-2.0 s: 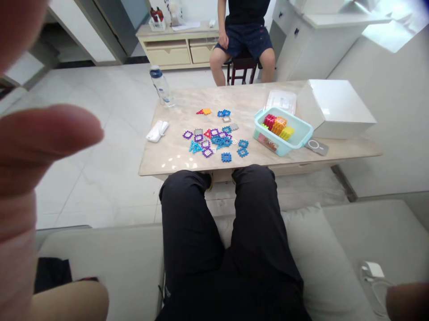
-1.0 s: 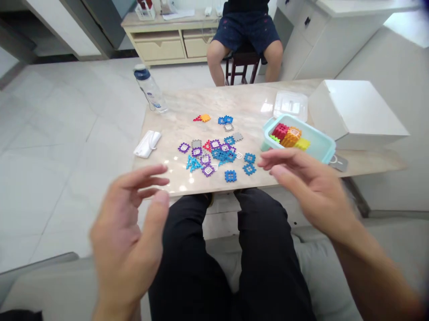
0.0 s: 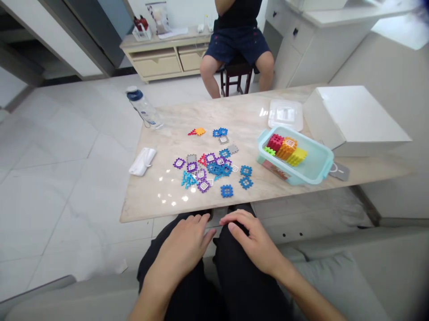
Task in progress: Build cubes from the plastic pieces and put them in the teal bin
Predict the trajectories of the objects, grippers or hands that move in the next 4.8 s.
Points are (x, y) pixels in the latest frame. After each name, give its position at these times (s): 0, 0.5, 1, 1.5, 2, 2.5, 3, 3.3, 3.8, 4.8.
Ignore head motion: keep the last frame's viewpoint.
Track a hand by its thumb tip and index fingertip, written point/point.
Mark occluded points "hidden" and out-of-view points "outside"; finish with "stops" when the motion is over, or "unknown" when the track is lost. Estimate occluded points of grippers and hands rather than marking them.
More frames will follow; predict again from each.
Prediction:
blue square plastic piece: (223, 131) (223, 131) (223, 131) (223, 131) (220, 132) (219, 131) (218, 131) (215, 156) (225, 179) (227, 191)
left hand: (213, 231)/(211, 220) (217, 234)/(209, 233) (209, 238)/(206, 231) (199, 243)/(202, 236) (184, 240)/(190, 227) (200, 238)/(203, 227) (202, 230)/(204, 221) (203, 220)/(204, 215) (226, 177)/(222, 183) (205, 189)/(200, 186)
right hand: (231, 224)/(223, 222) (246, 249)/(247, 242) (233, 225)/(232, 221) (223, 166)/(221, 159) (219, 137)/(221, 132) (219, 141)/(222, 139) (219, 134)/(221, 137) (217, 153)/(220, 160) (226, 189)/(223, 173) (232, 198)/(233, 189)

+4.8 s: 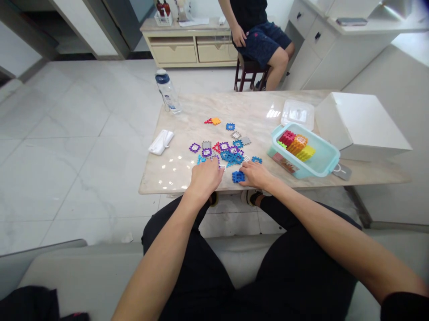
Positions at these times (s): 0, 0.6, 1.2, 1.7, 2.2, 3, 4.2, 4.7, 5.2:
blue square plastic piece: (230, 127) (230, 127) (230, 127) (228, 127) (231, 119) (245, 151) hidden hidden hidden
stack of blue square plastic pieces: (238, 178) (238, 178) (238, 178) (238, 178) (238, 178) (238, 178) (240, 176) (255, 153) (285, 155)
left hand: (223, 168)/(217, 166) (220, 167)/(216, 160) (225, 148)/(219, 149) (209, 165)/(206, 166) (220, 157)/(223, 152) (248, 150)/(242, 155) (216, 143)/(216, 141) (256, 148)/(247, 153) (294, 154)/(278, 157)
right hand: (241, 183)/(243, 175) (237, 184)/(239, 173) (243, 166)/(243, 160) (229, 131)/(229, 127) (232, 120)/(232, 125) (242, 162)/(237, 147) (240, 182)/(239, 176) (253, 163)/(253, 146) (286, 163)/(284, 146)

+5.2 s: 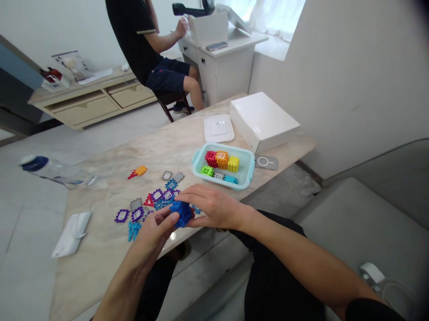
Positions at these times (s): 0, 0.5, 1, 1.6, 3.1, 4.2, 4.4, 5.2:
stack of blue square plastic pieces: (182, 213) (187, 208) (183, 215) (185, 210) (189, 205) (99, 238) (112, 230) (118, 231)
left hand: (183, 213)/(187, 208) (190, 205)/(195, 201) (176, 209)/(179, 200) (194, 211)/(187, 209) (192, 217)/(194, 216) (108, 246)/(95, 231) (122, 238)/(109, 222) (132, 232)/(120, 218)
right hand: (182, 225)/(173, 206) (186, 220)/(175, 199) (182, 225)/(170, 209) (189, 214)/(181, 204) (197, 204)/(199, 198) (89, 256)/(104, 245) (103, 246)/(117, 236) (111, 234)/(128, 215)

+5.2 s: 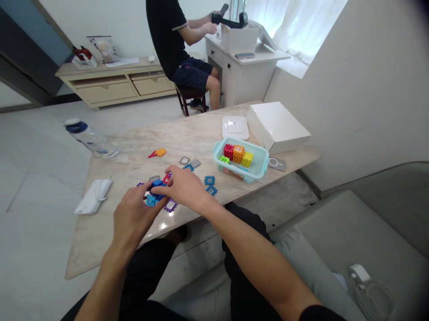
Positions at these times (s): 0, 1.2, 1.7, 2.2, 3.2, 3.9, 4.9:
stack of blue square plastic pieces: (157, 188) (124, 218) (123, 216) (126, 215) (128, 217) stops
left hand: (166, 192)/(157, 180) (131, 222)/(122, 218) (132, 218)/(122, 218) (131, 222)/(121, 215) (116, 227)/(133, 212) (128, 224)/(133, 210) (131, 225)/(137, 211)
right hand: (157, 186)/(168, 176) (170, 171)/(174, 172) (167, 169)/(170, 172) (170, 186)/(173, 189) (170, 178)/(174, 181) (173, 180)/(177, 184) (176, 182)/(181, 187)

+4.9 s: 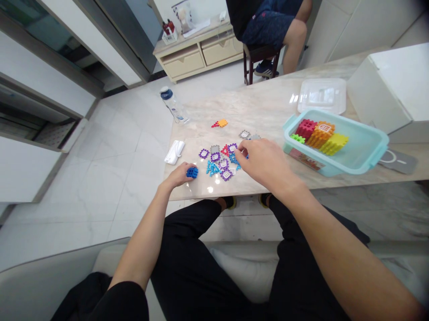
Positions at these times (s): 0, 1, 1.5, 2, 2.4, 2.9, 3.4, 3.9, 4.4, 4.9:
stack of blue square plastic pieces: (192, 172) (193, 173) (200, 160) (220, 167) (217, 166) (211, 163) (234, 145) (240, 150) (233, 150) (233, 156)
left hand: (193, 179)/(197, 169) (195, 179)/(193, 176) (206, 165)/(204, 167) (221, 174)/(225, 170) (213, 167)/(221, 166) (214, 159)/(218, 160) (238, 139)/(238, 139) (242, 144)/(241, 151) (234, 153)/(236, 158) (232, 154)/(238, 158)
right hand: (239, 150)/(241, 156) (240, 150)/(243, 156) (231, 161)/(229, 151) (218, 180)/(212, 160) (213, 179)/(206, 158) (208, 175)/(202, 156) (224, 159)/(224, 135) (227, 166)/(225, 141) (224, 165)/(222, 142) (224, 170)/(221, 146)

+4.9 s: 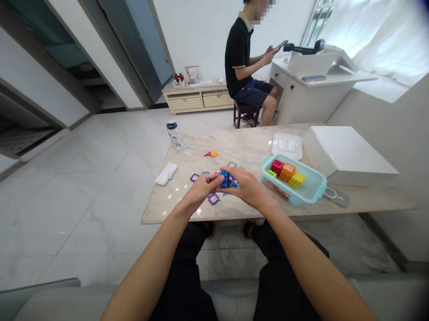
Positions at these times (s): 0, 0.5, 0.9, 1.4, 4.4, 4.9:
stack of blue square plastic pieces: (226, 179) (226, 178) (220, 177) (179, 187) hidden (172, 192)
left hand: (226, 177)/(230, 182) (229, 178)/(231, 179) (224, 180)/(226, 179) (187, 189)/(182, 190) (201, 179)/(198, 173) (200, 180)/(199, 175)
right hand: (218, 190)/(217, 171) (218, 188)/(218, 172) (215, 193)/(215, 168) (228, 185)/(225, 175) unknown

